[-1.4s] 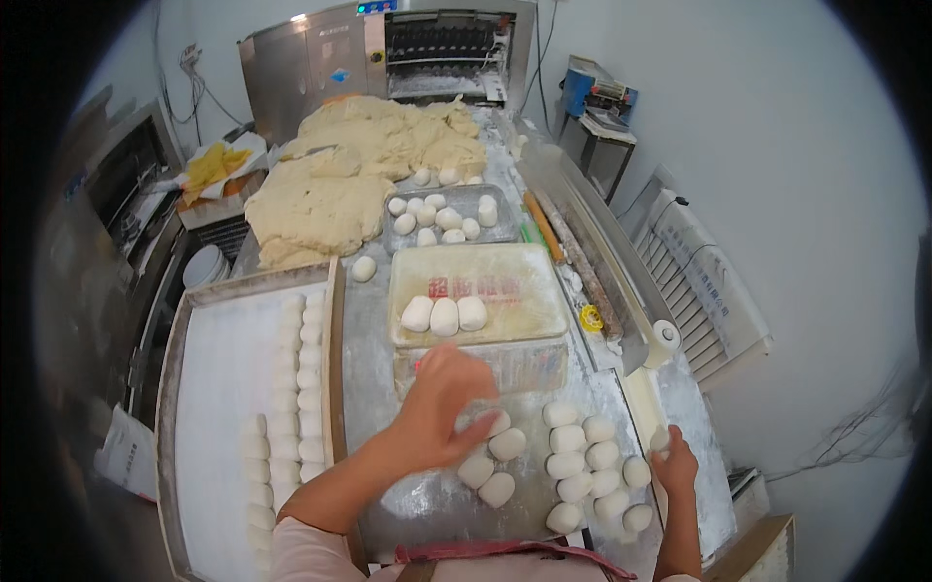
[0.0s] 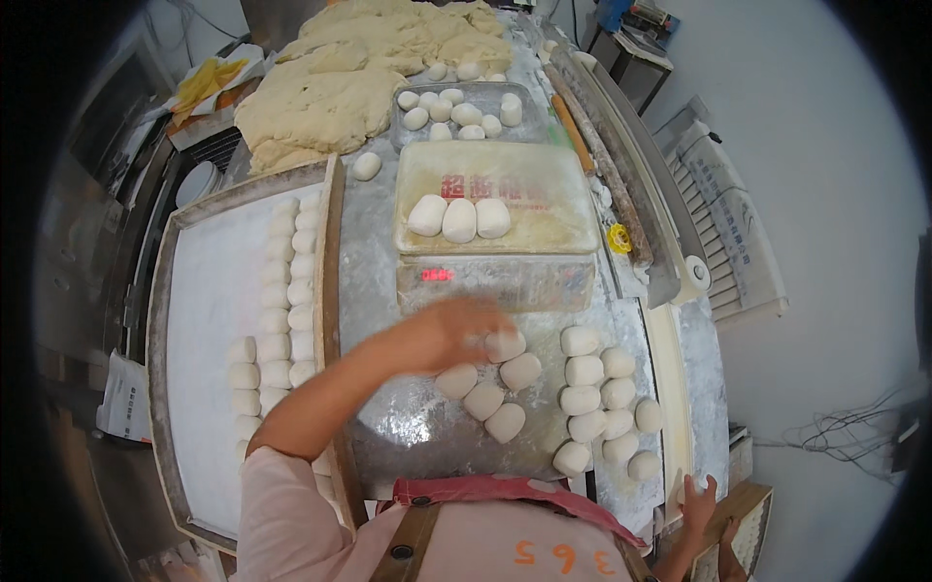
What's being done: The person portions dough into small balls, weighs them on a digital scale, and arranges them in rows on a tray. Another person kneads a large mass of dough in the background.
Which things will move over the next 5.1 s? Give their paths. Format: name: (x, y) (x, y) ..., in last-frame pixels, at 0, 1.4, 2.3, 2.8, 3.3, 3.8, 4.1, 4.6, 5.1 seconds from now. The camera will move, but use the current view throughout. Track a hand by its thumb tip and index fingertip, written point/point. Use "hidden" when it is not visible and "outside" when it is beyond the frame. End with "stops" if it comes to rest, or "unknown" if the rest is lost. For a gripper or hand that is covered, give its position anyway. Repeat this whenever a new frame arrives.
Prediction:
three white dough balls: (459, 220) (239, 298) (262, 306) stops
white dough ball: (484, 400) (484, 400) (484, 400) (475, 415) (437, 374) (435, 387) (428, 372) hidden hidden
left hand: (491, 358)/(504, 333) (241, 290)/(221, 281) (440, 410)/(477, 380) (441, 411)/(482, 396) (432, 377)/(444, 353) (435, 405)/(456, 365) (441, 429)/(473, 386) (454, 434)/(488, 394) (468, 434)/(502, 399)
right hand: (691, 479)/(707, 477) (579, 411)/(583, 384) (682, 442)/(696, 439) (668, 373)/(693, 341) (582, 360)/(595, 326) (588, 387)/(585, 366) (701, 440)/(712, 428) (684, 444)/(706, 433) (678, 431)/(699, 414)

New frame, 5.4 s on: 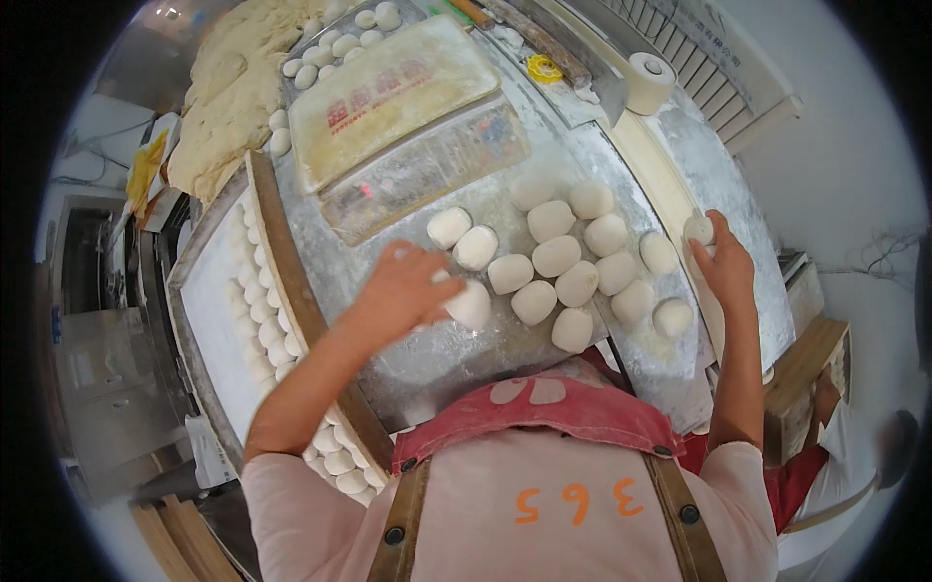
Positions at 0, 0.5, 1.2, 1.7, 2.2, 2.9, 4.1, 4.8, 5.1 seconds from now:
three white dough balls: hidden hidden (374, 302) (374, 301) (331, 133) (328, 132) (328, 132) (351, 125) (293, 114)
white dough ball: (467, 303) (416, 309) hidden hidden hidden hidden hidden hidden hidden
pair of white dough balls: hidden hidden hidden hidden (671, 180) (388, 285) (362, 251) hidden hidden
pair of white dough balls: hidden hidden hidden hidden hidden hidden (710, 216) (460, 218) (414, 287)
left hand: (438, 310)/(457, 283) (458, 262)/(493, 221) (370, 322)/(384, 277) (382, 320)/(393, 275) (344, 154)/(328, 104) (347, 268)/(342, 211) (357, 265)/(380, 228) (378, 140)/(374, 96) (314, 102)/(297, 89)
right hand: (696, 243)/(712, 209) (525, 291)/(519, 241) (741, 296)/(761, 270) (712, 260)/(731, 240) (671, 189)/(679, 159) (399, 253)/(386, 233) (704, 233)/(714, 207) (444, 230)/(436, 191) (414, 273)/(398, 239)

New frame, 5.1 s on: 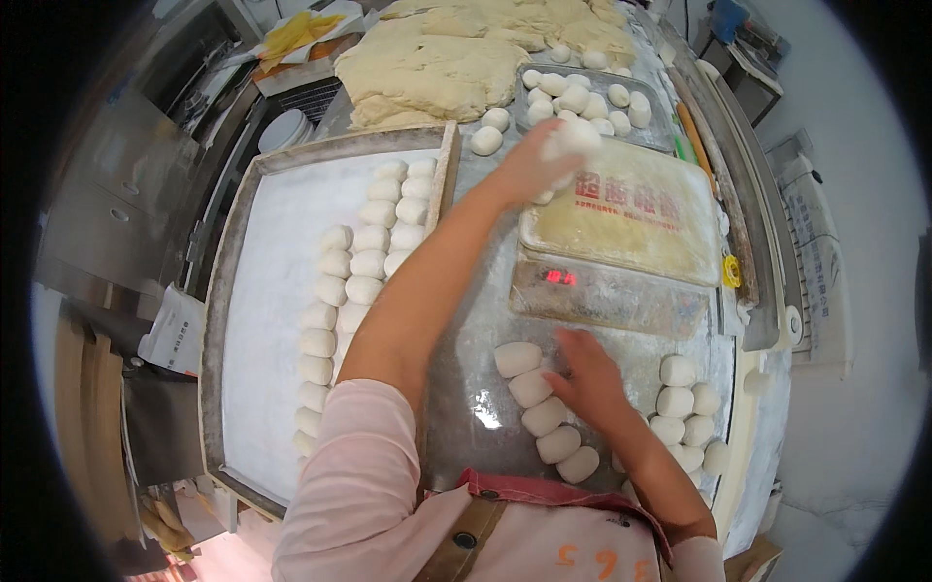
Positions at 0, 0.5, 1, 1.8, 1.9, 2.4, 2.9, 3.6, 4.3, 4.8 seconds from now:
three white dough balls: (562, 151) (338, 166) (366, 179) (390, 230) (390, 230) hidden hidden hidden hidden hidden
three white dough balls: hidden hidden hidden hidden hidden hidden hidden (557, 443) (551, 441) (525, 307)
pair of white dough balls: (524, 372) (524, 372) (524, 372) (498, 370) (505, 370) hidden hidden hidden hidden hidden
pair of white dough balls: hidden hidden hidden hidden hidden hidden hidden hidden (712, 382) (622, 372)
left hand: (587, 161)/(565, 123) (348, 163)/(329, 160) (382, 179)/(362, 155) (490, 394)/(534, 376) (493, 387)/(538, 371) (512, 246)/(521, 181) (557, 321)/(570, 276) (527, 463)/(576, 440) (529, 460)/(573, 432) (535, 299)/(529, 263)
right hand: (551, 374)/(557, 336) (737, 497)/(754, 492) (735, 511)/(748, 515) (746, 423)/(774, 396) (747, 421)/(774, 393) (843, 355)/(843, 319) (757, 506)/(781, 496) (728, 481)/(751, 469) (705, 389)/(727, 364) (708, 440)/(731, 420)

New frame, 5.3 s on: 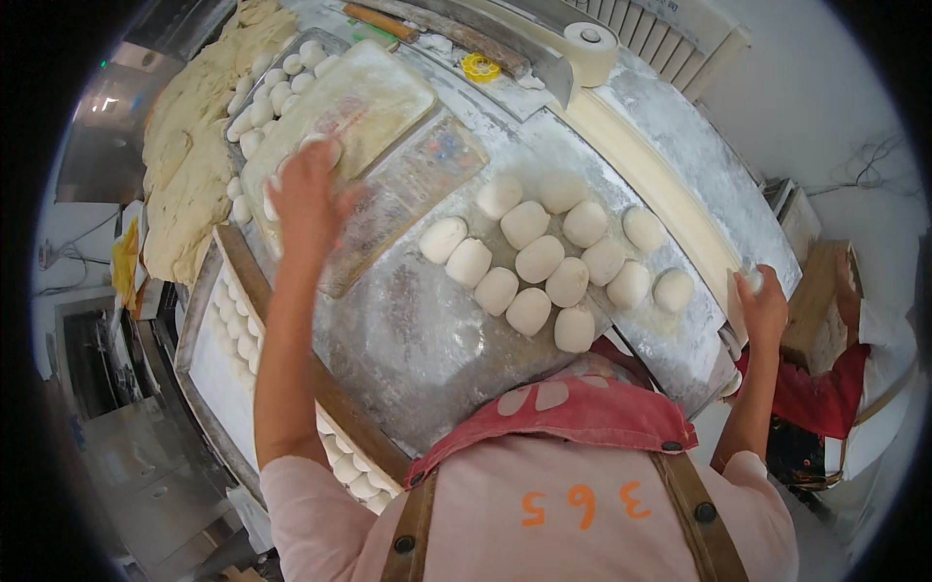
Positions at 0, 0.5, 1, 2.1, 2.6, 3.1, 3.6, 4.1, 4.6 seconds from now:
pair of white dough balls: (513, 301) (517, 300) (242, 119) hidden hidden hidden hidden hidden hidden
pair of white dough balls: (456, 250) (456, 250) (456, 250) (462, 257) (265, 127) hidden hidden hidden hidden
pair of white dough balls: hidden hidden hidden hidden hidden (680, 198) (544, 162) (490, 220) (490, 220)
left hand: (352, 185)/(336, 145) (513, 326)/(539, 307) (265, 153)/(250, 108) (475, 276)/(482, 240) (287, 164)/(273, 126) (507, 241)/(534, 206) (448, 303)/(465, 265) (411, 303)/(423, 248) (461, 322)/(495, 269)
right hand: (740, 277)/(763, 262) (692, 219)/(706, 189) (646, 188)/(654, 155) (723, 273)/(748, 245) (724, 257)/(737, 251) (678, 211)/(687, 168) (548, 174)/(548, 137) (648, 220)/(648, 185) (722, 259)/(738, 230)

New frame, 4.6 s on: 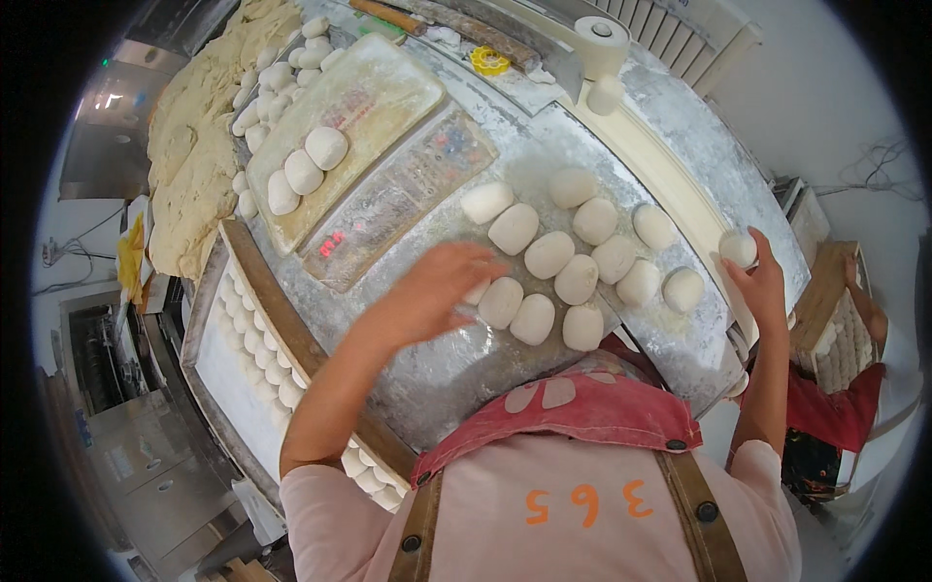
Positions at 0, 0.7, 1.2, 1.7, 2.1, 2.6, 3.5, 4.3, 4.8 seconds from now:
three white dough balls: (499, 301) (507, 308) (463, 302) (408, 299) (406, 297) (340, 360) (361, 513) (356, 528) (356, 528)
pair of white dough balls: hidden (691, 193) (622, 200) (507, 332) stops
pair of white dough balls: hidden hidden hidden hidden hidden (685, 175) hidden (443, 275) (450, 287)
left hand: (470, 317)/(505, 264) (520, 344)/(547, 289) (483, 331)/(482, 281) (443, 322)/(422, 266) (440, 316)/(421, 275) (330, 345)/(332, 324) (371, 504)/(350, 516) (341, 344)/(303, 320) (467, 306)/(446, 279)
right hand: (732, 259)/(749, 231) (691, 210)/(699, 167) (622, 220)/(624, 171) (649, 258)/(656, 219) (740, 266)/(762, 241) (681, 175)/(684, 140) (461, 263)/(442, 240) (734, 253)/(754, 227) (739, 245)/(751, 234)

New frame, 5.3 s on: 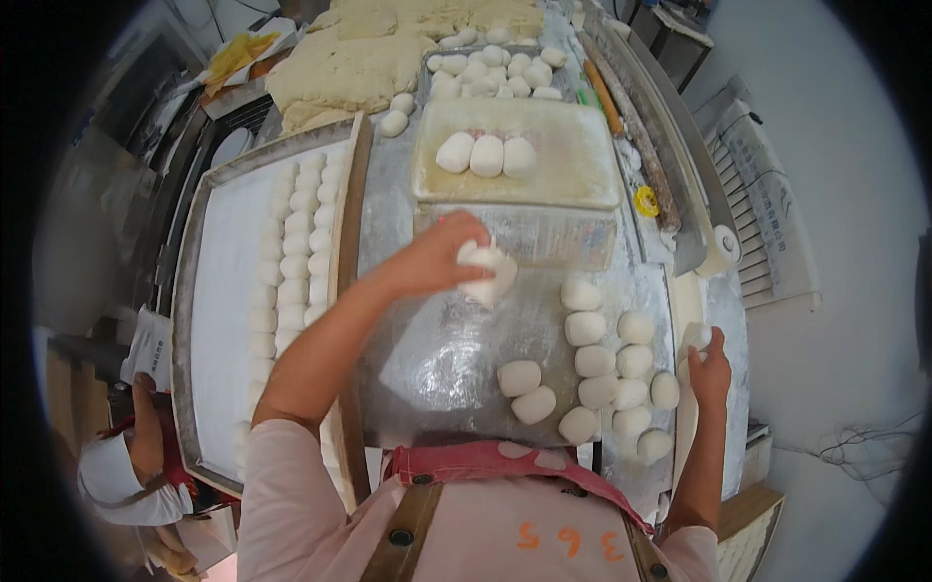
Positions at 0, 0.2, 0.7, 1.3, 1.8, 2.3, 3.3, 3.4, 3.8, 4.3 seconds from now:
three white dough balls: (486, 156) (486, 156) (499, 156) (467, 128) (242, 270) (239, 369) (238, 387) (231, 386) hidden hidden
pair of white dough balls: (485, 271) (517, 65) hidden hidden hidden hidden hidden hidden hidden hidden
left hand: (485, 274)/(481, 246) (482, 75)/(457, 49) (515, 191)/(524, 129) (484, 139)/(472, 113) (239, 265)/(238, 257) (251, 370)/(230, 369) (256, 425)/(228, 400) (236, 426)/(214, 400) (381, 280)/(397, 242) (550, 335)/(595, 323)
right hand: (690, 354)/(715, 329) (703, 315)/(715, 294) (687, 305)/(697, 283) (694, 436)/(710, 444) (703, 405)/(721, 411) (686, 372)/(712, 351) (734, 397)/(752, 381) (722, 449)/(743, 439) (689, 435)/(702, 438) (691, 444)/(719, 426)

